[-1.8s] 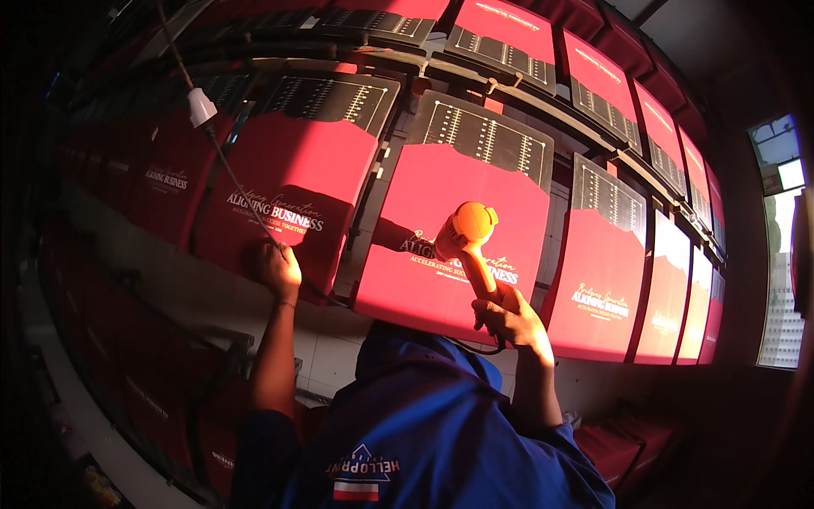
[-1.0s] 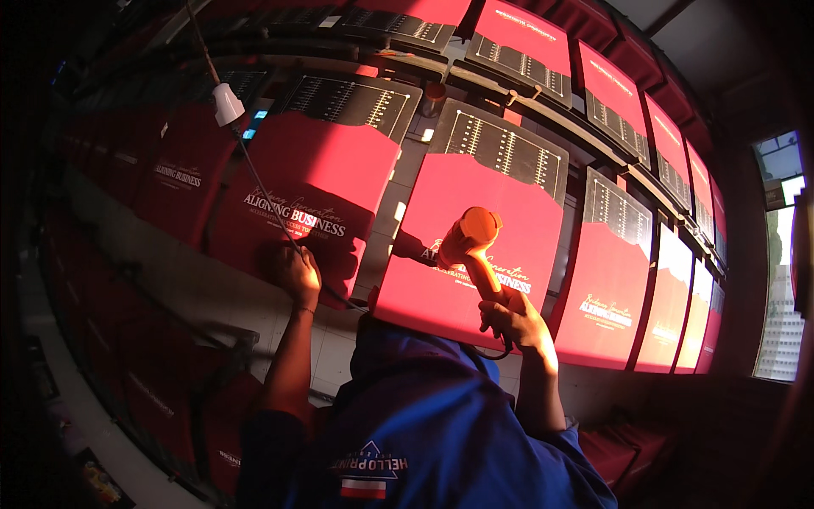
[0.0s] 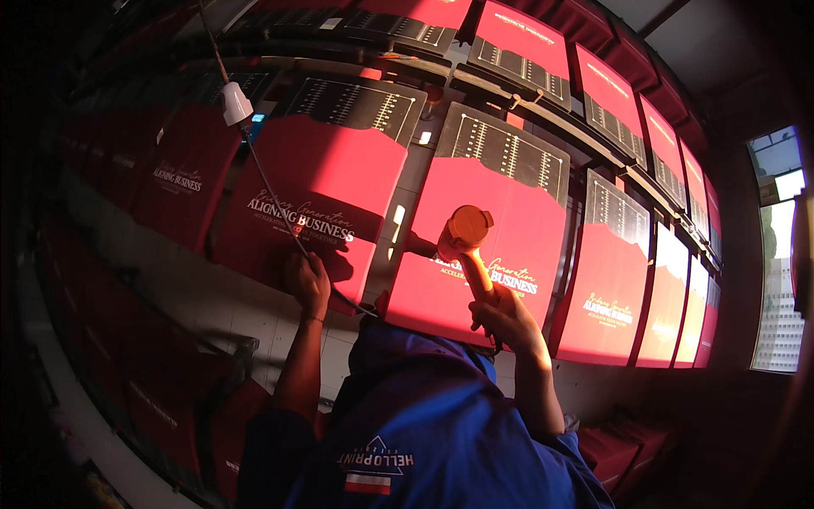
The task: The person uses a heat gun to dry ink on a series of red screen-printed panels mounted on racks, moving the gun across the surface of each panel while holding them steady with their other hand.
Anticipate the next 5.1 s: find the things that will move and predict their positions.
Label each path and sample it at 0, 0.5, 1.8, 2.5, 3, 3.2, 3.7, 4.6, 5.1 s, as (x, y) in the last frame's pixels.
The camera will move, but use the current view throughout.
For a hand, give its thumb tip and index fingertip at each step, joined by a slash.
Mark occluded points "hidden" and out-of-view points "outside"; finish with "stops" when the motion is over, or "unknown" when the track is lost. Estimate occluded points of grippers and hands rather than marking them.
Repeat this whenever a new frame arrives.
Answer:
orange heat gun: (467, 244) (459, 244) (503, 276) (519, 282) (534, 288) (537, 291) (598, 303) (633, 300) (627, 304)
power cord with white plug: (263, 176) (266, 175) (263, 179) (260, 182) (256, 178) (256, 177) (250, 184) (597, 309) (490, 251)
left hand: (312, 254)/(310, 263) (312, 254)/(309, 265) (311, 254)/(308, 263) (309, 255)/(305, 262) (308, 253)/(303, 259) (306, 250)/(301, 256) (304, 260)/(305, 268) (619, 371)/(610, 374) (521, 325)/(514, 331)
right hand: (473, 303)/(473, 301) (472, 302)/(471, 302) (502, 335)/(498, 328) (518, 339)/(514, 326) (529, 342)/(524, 336) (530, 344)/(525, 337) (579, 344)/(576, 341) (629, 338)/(622, 337) (631, 341)/(622, 338)

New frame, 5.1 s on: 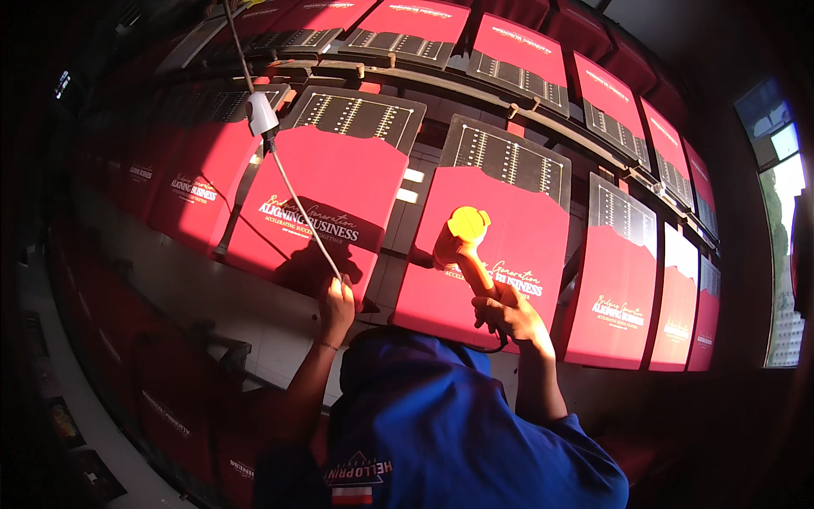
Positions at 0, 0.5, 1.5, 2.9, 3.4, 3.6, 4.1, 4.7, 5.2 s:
orange heat gun: (464, 243) (460, 238) (483, 244) (512, 254) (518, 258) (523, 260) (532, 266) (546, 268) (552, 271)
power cord with white plug: (294, 195) (303, 188) (311, 192) (301, 198) (298, 197) (306, 194) (324, 194) (409, 190) (375, 185)
left hand: (345, 277)/(345, 285) (334, 263)/(331, 264) (341, 263)/(332, 263) (342, 263)/(331, 264) (340, 263)/(330, 265) (340, 264)/(331, 266) (362, 279)/(368, 286) (438, 313)/(441, 321) (444, 269)/(447, 242)
right hand: (477, 299)/(474, 299) (478, 293)/(479, 294) (501, 299)/(502, 299) (527, 306)/(527, 309) (533, 311)/(532, 314) (536, 314)/(534, 314) stops

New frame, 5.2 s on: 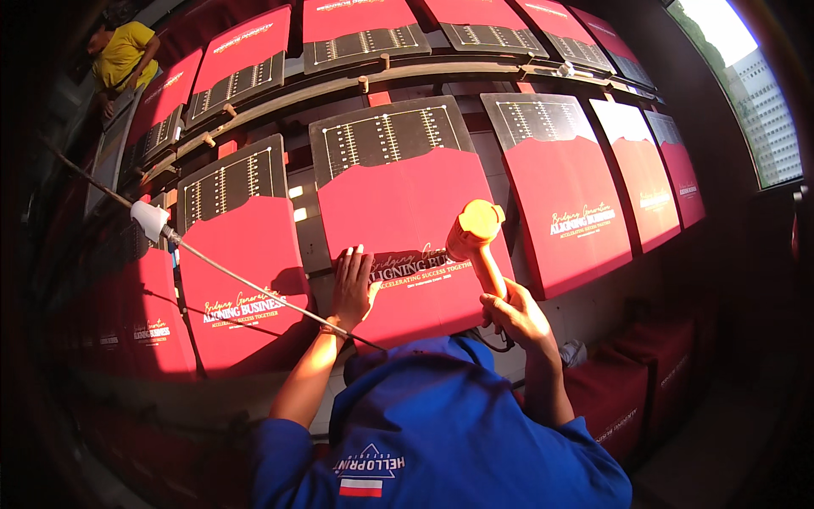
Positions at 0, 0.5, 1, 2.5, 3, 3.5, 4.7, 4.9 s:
orange heat gun: (477, 238) (490, 237) (497, 238) (481, 267) (472, 268) (438, 274) (599, 239) (644, 228)
power cord with white plug: (244, 281) (244, 281) (244, 281) (244, 281) (244, 281) (244, 281) (542, 290) (622, 260)
left hand: (379, 280)/(368, 253) (406, 283)/(395, 251) (395, 242)/(378, 215) (391, 314)/(379, 283) (354, 308)/(336, 282) (231, 308)/(210, 314) (551, 314)/(545, 313) (603, 303)/(594, 304)
right hand: (483, 295)/(484, 295) (489, 294)/(490, 296) (500, 294)/(500, 296) (488, 321)/(488, 322) (473, 330)/(472, 324) (452, 334)/(449, 326) (596, 287)/(590, 287) (640, 267)/(632, 266)

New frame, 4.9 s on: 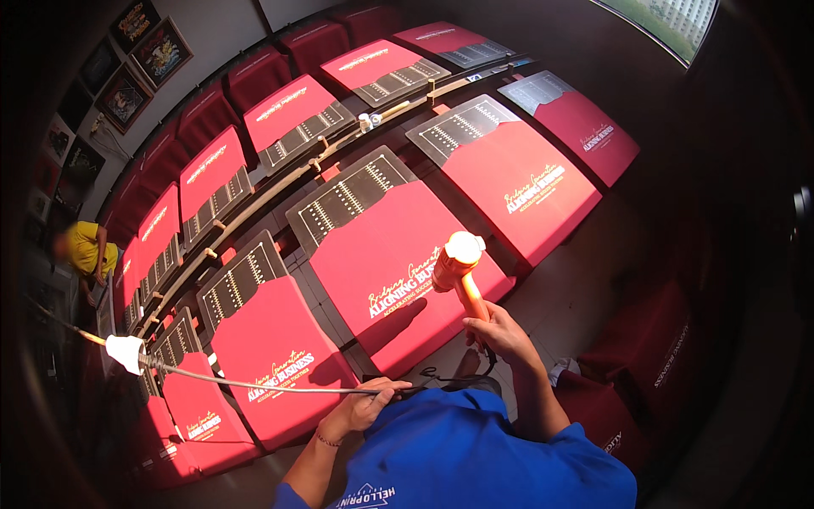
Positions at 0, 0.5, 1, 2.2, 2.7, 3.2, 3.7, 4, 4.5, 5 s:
orange heat gun: (459, 266) (475, 218) (467, 212) (466, 226) (456, 227) (449, 232) (439, 239) (433, 244) (424, 246) (417, 252)
power cord with white plug: (242, 384) (247, 362) (255, 368) stops
left hand: (391, 389)/(408, 384) (358, 377)/(371, 374) (319, 368)/(313, 357) (294, 382)/(274, 389) (303, 387)/(285, 393) (313, 384)/(294, 387) (300, 372)/(279, 381) (314, 353)/(292, 356) (302, 378)/(282, 388) (314, 380)/(293, 382)
right hand: (463, 320)/(464, 317) (497, 262)/(497, 261) (485, 255)/(488, 255) (490, 268)/(487, 264) (483, 270)/(480, 268) (476, 273)/(474, 272) (470, 279)/(468, 276) (469, 279)/(468, 276) (463, 279)/(461, 277) (457, 285)/(456, 284)

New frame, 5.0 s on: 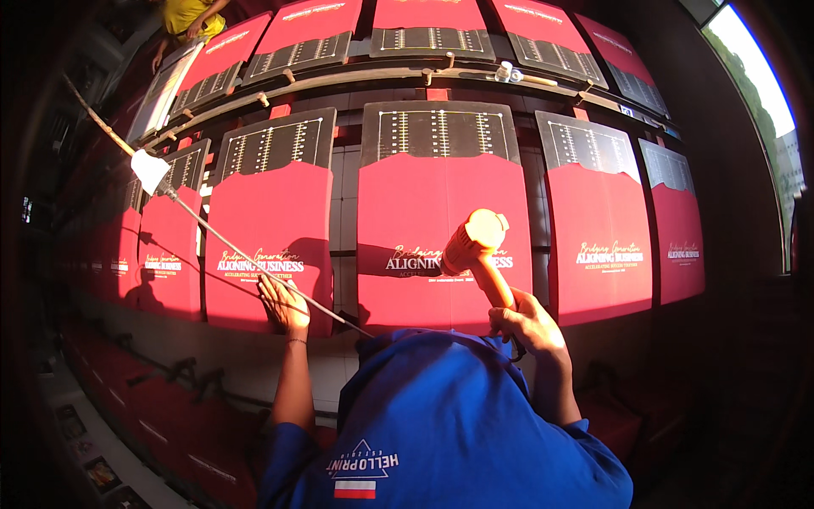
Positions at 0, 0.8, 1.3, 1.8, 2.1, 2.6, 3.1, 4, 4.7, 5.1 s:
orange heat gun: (477, 248) (462, 247) (448, 245) (435, 246) (432, 244) (425, 243) (415, 246) (392, 247) (428, 252) (447, 267)
power cord with white plug: (238, 251) (241, 239) (226, 234) stops
left hand: (288, 282)/(267, 273) (372, 324)/(380, 331) (287, 276)/(275, 260) (255, 260)/(234, 258) (297, 270)/(276, 255) (242, 269)/(221, 269) (285, 286)/(264, 272) (255, 277)/(234, 272) (305, 274)/(285, 255) (250, 270)/(228, 267)
right hand: (492, 312)/(490, 305) (467, 312)/(466, 304) (456, 311)/(457, 306) (449, 311)/(452, 306) (443, 310)/(444, 304) (433, 310)/(436, 303) (423, 311)/(429, 305) (408, 313)/(411, 305) (442, 316)/(445, 309) (454, 335)/(455, 319)

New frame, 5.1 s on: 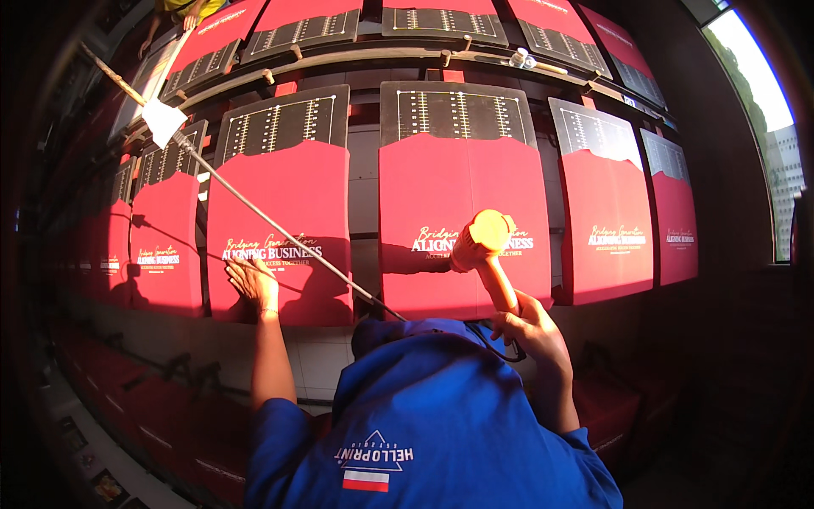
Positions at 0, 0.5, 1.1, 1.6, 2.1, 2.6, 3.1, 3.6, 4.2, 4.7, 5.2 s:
orange heat gun: (483, 248) (496, 249) (527, 250) (552, 245) (641, 230) (634, 227) (629, 230) (630, 224) (638, 225) stops
power cord with white plug: (257, 214) (257, 214) (256, 219) (316, 216) (708, 256) (556, 244) (506, 224) (432, 287) (289, 403) (437, 262) (457, 244)
left hand: (256, 258)/(232, 257) (319, 254)/(292, 241) (322, 278)/(358, 264) (389, 285)/(405, 280) (604, 301)/(603, 294) (527, 302)/(528, 299) (501, 286)/(486, 278) (473, 329)/(472, 329) (389, 435)/(394, 433) (461, 326)/(461, 333) (468, 296)/(461, 312)
right hand: (495, 315)/(490, 299) (506, 315)/(502, 298) (531, 311)/(529, 302) (567, 304)/(558, 293) (654, 273)/(648, 272) (651, 265)/(647, 264) (646, 270)/(641, 268) (649, 261)/(643, 259) (658, 259)/(652, 257) stops

